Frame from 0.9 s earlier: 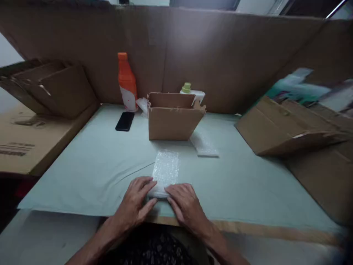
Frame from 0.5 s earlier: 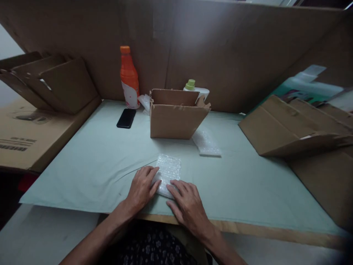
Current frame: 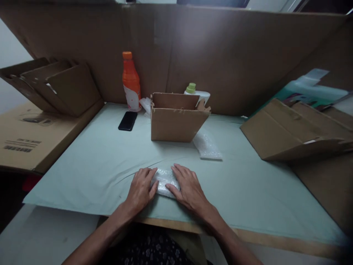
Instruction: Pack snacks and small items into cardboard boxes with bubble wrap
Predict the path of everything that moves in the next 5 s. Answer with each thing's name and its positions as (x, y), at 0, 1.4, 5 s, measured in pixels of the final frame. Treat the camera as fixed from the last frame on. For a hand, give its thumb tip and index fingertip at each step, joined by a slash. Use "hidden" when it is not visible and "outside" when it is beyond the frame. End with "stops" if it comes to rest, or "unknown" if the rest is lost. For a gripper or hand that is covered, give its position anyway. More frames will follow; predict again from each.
bubble wrap strip, rollable: (165, 182) (221, 123) (170, 145)
cardboard box of rice crackers: (178, 119) (185, 143) (146, 157)
left hand: (155, 181)/(158, 171) (147, 149)/(157, 148) (117, 151)/(120, 146)
right hand: (168, 185)/(170, 171) (229, 122)/(226, 117) (164, 218)/(157, 200)

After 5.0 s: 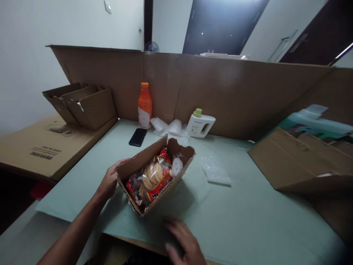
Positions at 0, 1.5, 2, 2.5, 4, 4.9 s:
cardboard box of rice crackers: (154, 175) (32, 127) (41, 124) (69, 126) stops
cardboard box of tissue packs: (295, 163) (295, 163) (295, 163) (295, 163) (298, 163) (195, 181)
left hand: (128, 166)/(130, 162) (37, 144)/outside (41, 140)/(6, 130) unknown
right hand: (168, 245)/(161, 223) (139, 172)/(136, 163) (140, 172)/(138, 164) (138, 176)/(133, 168) (289, 147)/(294, 148) (241, 210)/(235, 194)

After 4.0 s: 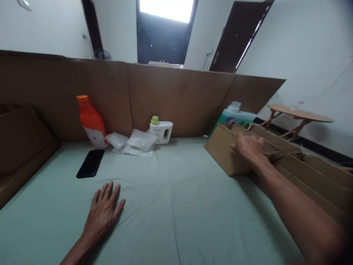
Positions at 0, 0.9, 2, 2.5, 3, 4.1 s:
flat bubble wrap sheet: (142, 140) (142, 140) (142, 142) (189, 187) (199, 190) outside
cardboard box of tissue packs: (234, 150) (158, 201) (144, 186) (129, 178) (132, 175) (144, 173)
left hand: (120, 200)/(118, 186) (116, 251)/(111, 214) (111, 205)/(113, 200) (109, 205)/(105, 198) (115, 199)/(108, 188) outside
right hand: (226, 137)/(229, 137) (206, 217)/(198, 199) (151, 140)/(150, 138) (193, 205)/(189, 201) (163, 199)/(159, 180) outside

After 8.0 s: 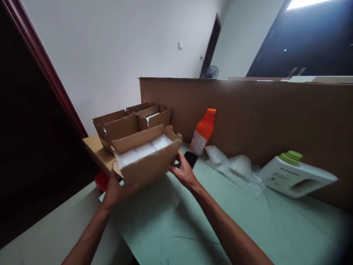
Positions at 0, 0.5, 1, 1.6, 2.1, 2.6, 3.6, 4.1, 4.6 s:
cardboard box of tissue packs: (146, 156) (142, 149) (138, 143) stops
small folded bubble wrap piece: (216, 155) (216, 155) (216, 155) (216, 155) (214, 156) (237, 163) (232, 165) stops
right hand: (167, 165)/(171, 148) (161, 185)/(158, 177) (159, 190)/(155, 185) outside (214, 161)/(213, 155) (240, 180)/(238, 168) unknown

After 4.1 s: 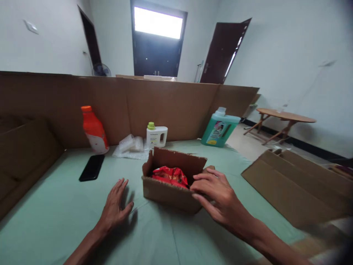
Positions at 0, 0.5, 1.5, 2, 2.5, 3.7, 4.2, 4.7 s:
cardboard box of red snack bags: (174, 180) (165, 186) (132, 179) (124, 173) (129, 177) (130, 170) (130, 169) (127, 172)
long bubble wrap strip: (132, 155) (132, 155) (132, 155) (132, 155) (132, 155) (177, 172) (185, 187) (199, 192)
left hand: (128, 200)/(127, 182) (141, 213)/(135, 186) (106, 212)/(104, 212) (107, 202)/(103, 199) (106, 209)/(103, 212) (111, 196)/(106, 186) (113, 198)/(108, 190) (113, 198)/(109, 188)
right hand: (199, 191)/(193, 189) (195, 193)/(186, 195) (135, 139)/(134, 137) (166, 152)/(163, 151) (149, 153)/(148, 153) (178, 173)/(176, 170) (159, 155)/(156, 147) (187, 159)/(184, 158)

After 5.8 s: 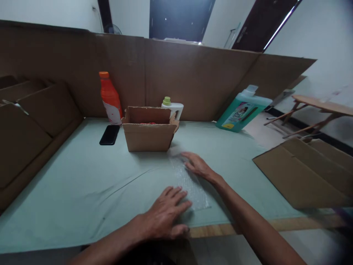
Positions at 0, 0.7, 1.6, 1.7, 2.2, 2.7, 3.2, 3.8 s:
long bubble wrap strip: (189, 180) (184, 185) (175, 195) (175, 195) (173, 188) (171, 188) (170, 191) (166, 197)
left hand: (182, 226)/(187, 202) (175, 228)/(180, 195) (167, 218)/(172, 214) (167, 213)/(170, 199) (166, 227)/(172, 211) (166, 214)/(170, 201) (165, 214)/(169, 200) (157, 204)/(145, 183)
right hand: (188, 163)/(181, 157) (198, 203)/(189, 201) (194, 226)/(187, 197) (189, 216)/(185, 195) (184, 221)/(178, 215) (182, 213)/(176, 208) (180, 212)/(175, 202) (173, 202)/(168, 195)

